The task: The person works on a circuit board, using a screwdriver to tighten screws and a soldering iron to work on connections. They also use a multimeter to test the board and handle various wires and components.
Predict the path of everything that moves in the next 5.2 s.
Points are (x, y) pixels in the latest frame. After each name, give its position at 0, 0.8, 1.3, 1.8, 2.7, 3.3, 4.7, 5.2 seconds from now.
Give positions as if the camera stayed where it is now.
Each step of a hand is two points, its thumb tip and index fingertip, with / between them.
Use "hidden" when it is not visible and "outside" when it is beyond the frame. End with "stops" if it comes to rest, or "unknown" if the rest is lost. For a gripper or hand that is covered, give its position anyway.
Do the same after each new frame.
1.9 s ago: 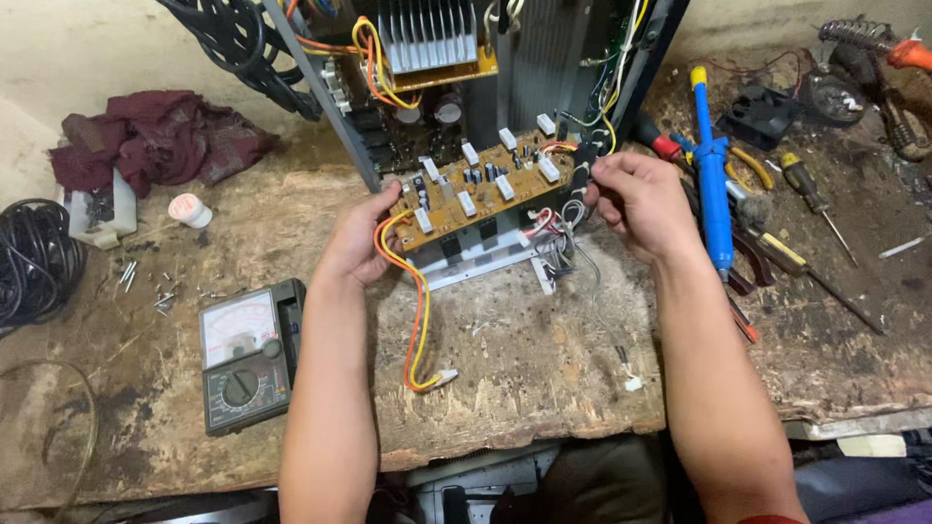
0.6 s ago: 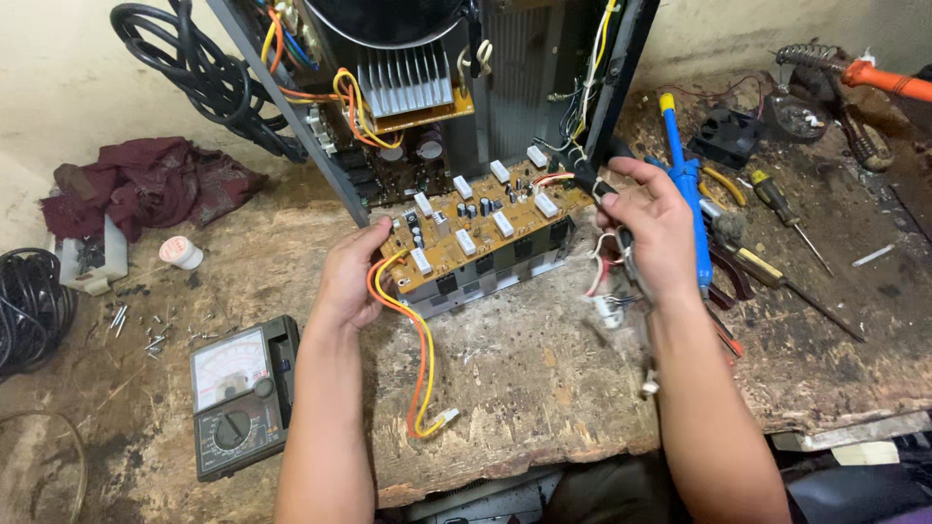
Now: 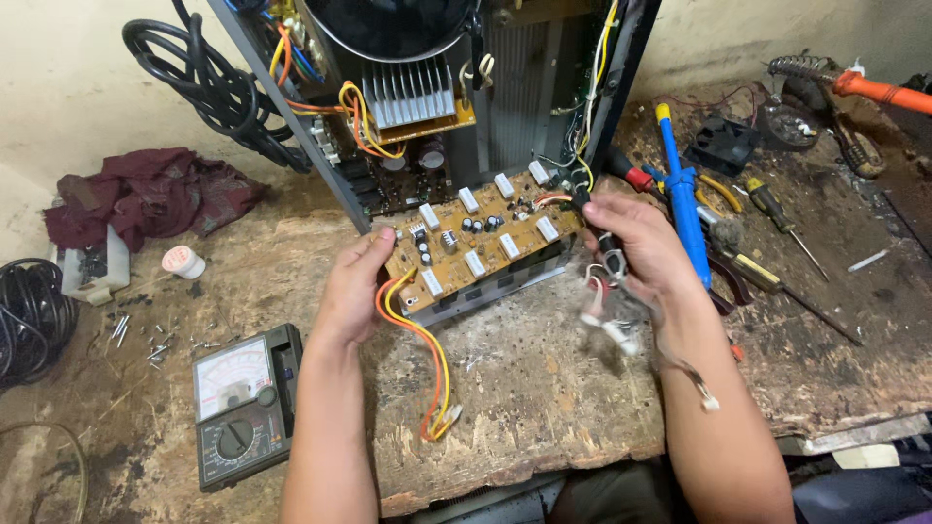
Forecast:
brown circuit board with heatsink: (484, 243) (471, 243) (472, 249) (470, 244) (469, 250) stops
black taped wire bundle with connectors: (594, 221) (583, 216) (562, 221) (563, 224) (555, 235) stops
left hand: (393, 227)/(400, 248) (386, 237)/(393, 245) (394, 243)/(405, 253) (383, 242)/(397, 248) (381, 247)/(393, 248) (387, 251)/(393, 250) (376, 236)/(397, 246) (382, 236)/(398, 246)
right hand: (585, 211)/(578, 204) (607, 183)/(583, 184) (562, 223)/(564, 204) (566, 237)/(564, 215) (560, 246)/(563, 222) (559, 247)/(561, 223) (484, 314)/(492, 280) (482, 316)/(484, 291)

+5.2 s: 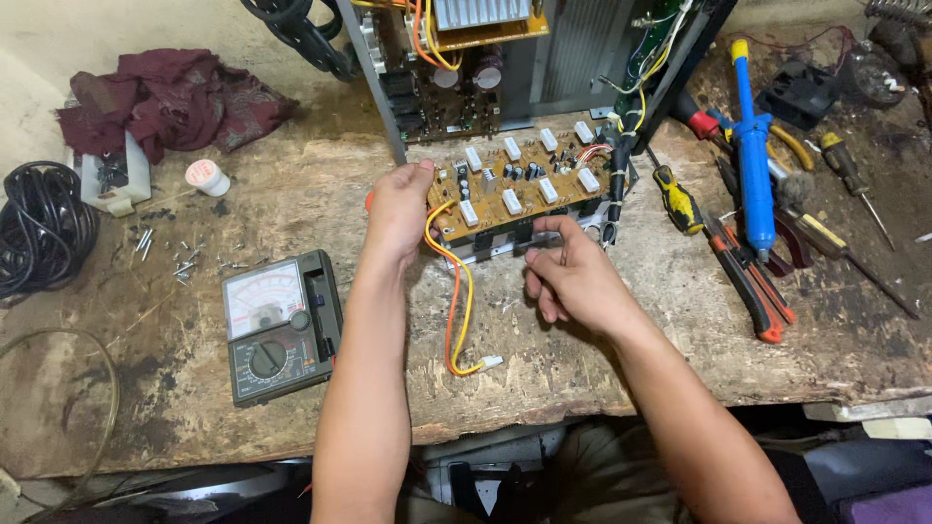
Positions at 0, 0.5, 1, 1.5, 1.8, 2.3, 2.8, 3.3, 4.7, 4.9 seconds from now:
left hand: (427, 161)/(443, 175) (428, 163)/(441, 173) (423, 163)/(439, 173) (425, 164)/(440, 173) (426, 166)/(440, 176) (425, 164)/(437, 172) (431, 169)/(443, 184) (430, 170)/(446, 177) (468, 193)/(442, 168) (498, 256)/(445, 174)
right hand: (530, 255)/(532, 230) (562, 247)/(571, 217) (502, 275)/(498, 244) (534, 263)/(533, 258) (578, 241)/(616, 204) (587, 240)/(599, 212) (700, 185)/(690, 156) (613, 193)/(634, 168) (601, 197)/(632, 157) (604, 201)/(632, 156)

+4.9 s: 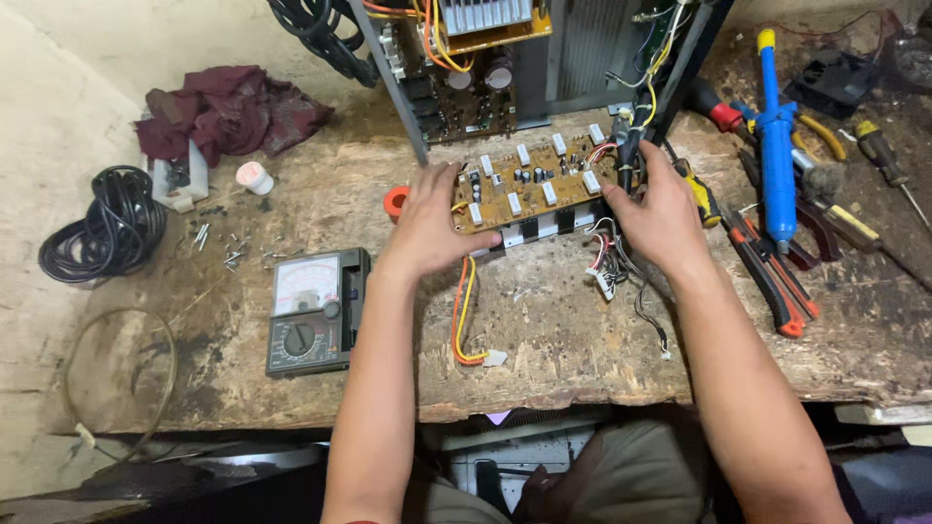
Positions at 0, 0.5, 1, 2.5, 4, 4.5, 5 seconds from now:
screwdriver with dull yellow and black handle: (896, 176) (896, 176) (896, 176) (896, 176) (896, 176) (896, 176) (781, 209)
left hand: (502, 241)/(455, 165) (502, 249)/(458, 163) (492, 239)/(452, 164) (494, 254)/(463, 164) (489, 259)/(449, 164) (485, 252)/(445, 173) (483, 254)/(444, 175)
right hand: (609, 190)/(640, 146) (611, 184)/(640, 144) (517, 258)/(510, 225) (546, 235)/(551, 178) (792, 208)/(809, 177) (911, 220)/outside unknown

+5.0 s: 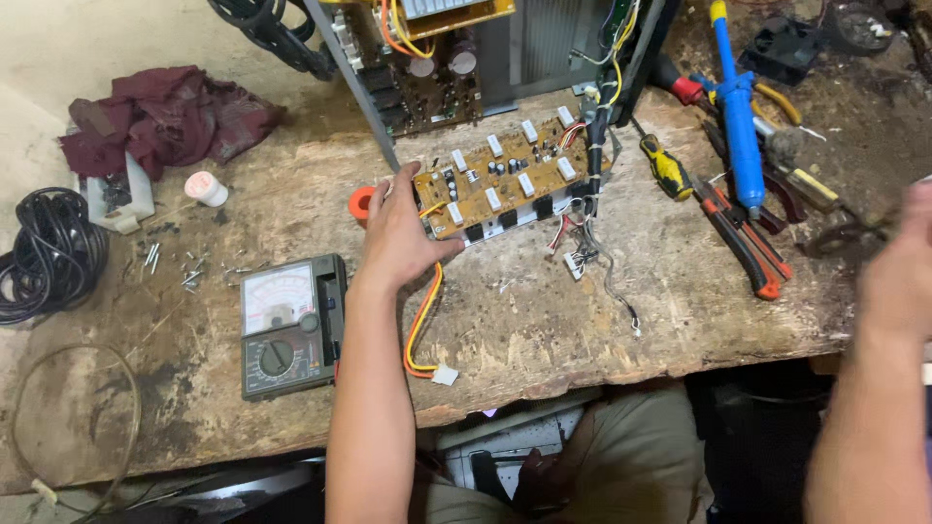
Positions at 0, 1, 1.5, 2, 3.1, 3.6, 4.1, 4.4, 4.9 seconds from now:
screwdriver with dull yellow and black handle: (751, 175) (523, 268) (523, 268) (524, 269) (540, 269) (547, 273) (546, 288) (533, 277) (539, 272)
left hand: (464, 247)/(416, 169) (468, 250)/(417, 162) (468, 251)/(417, 162) (467, 252)/(416, 163) (467, 251)/(419, 165) (465, 253)/(421, 171) (485, 207)/(457, 153) (487, 209)/(499, 186) (482, 211)/(497, 188)

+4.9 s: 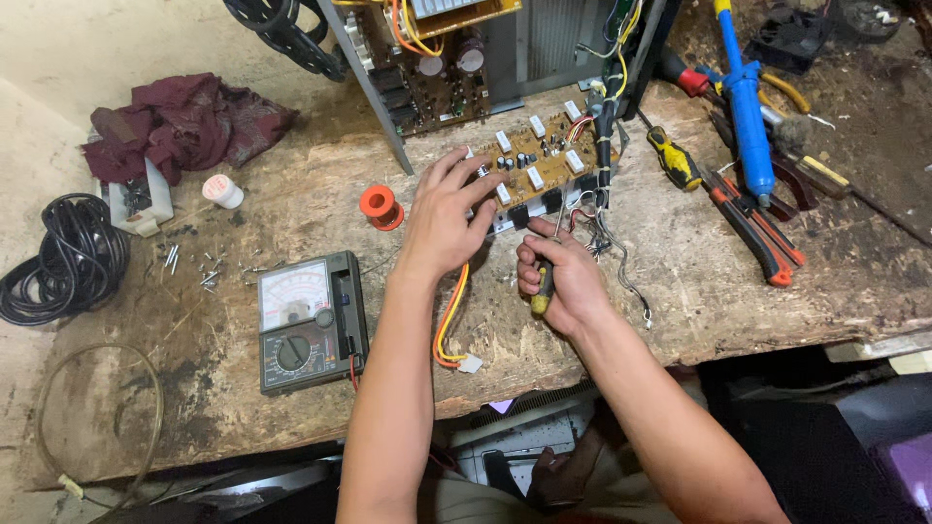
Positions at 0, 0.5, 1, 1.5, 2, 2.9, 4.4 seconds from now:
screwdriver with dull yellow and black handle: (549, 265) (586, 260) (550, 254) (553, 249) stops
left hand: (491, 206)/(505, 183) (492, 208)/(503, 183) (497, 219)/(463, 154) stops
right hand: (527, 237)/(532, 221) (578, 270)/(581, 238) (567, 276)/(556, 245) (568, 271)/(553, 240) (564, 275)/(551, 243) stops

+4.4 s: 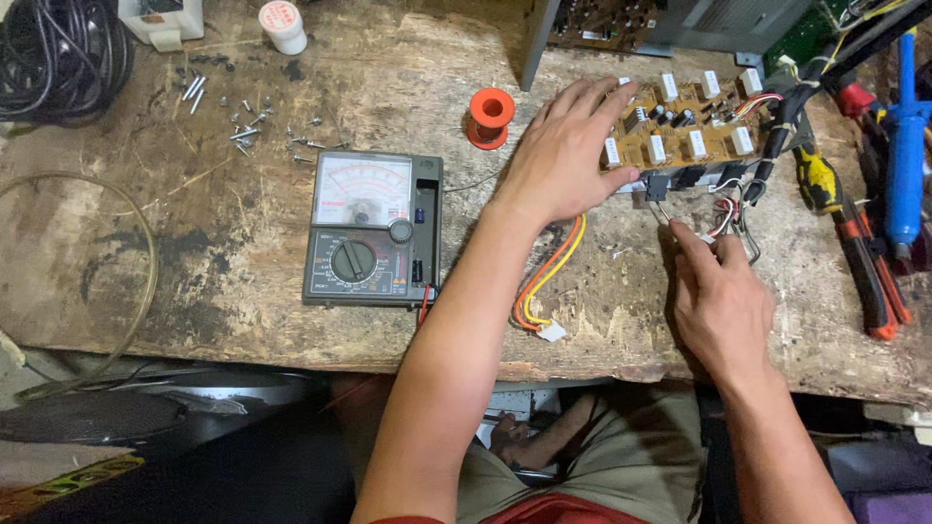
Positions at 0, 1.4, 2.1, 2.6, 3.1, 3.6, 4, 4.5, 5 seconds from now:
screwdriver with dull yellow and black handle: (671, 227) (670, 229) (711, 268) (663, 253) (660, 245) (674, 247) (761, 282) outside outside
left hand: (637, 176)/(633, 84) (637, 177)/(633, 84) (642, 180)/(638, 83) (637, 180)/(645, 85) (637, 176)/(644, 84) (640, 184)/(651, 87) (655, 184)/(650, 74) (643, 176)/(624, 86) (613, 188)/(594, 81)
right hand: (681, 263)/(678, 224) (676, 265)/(675, 226) (707, 294)/(708, 262) (670, 253)/(657, 209) (677, 247)/(658, 185) (673, 243)/(665, 199) (741, 276)/(748, 229) outside (766, 157)/(773, 138)

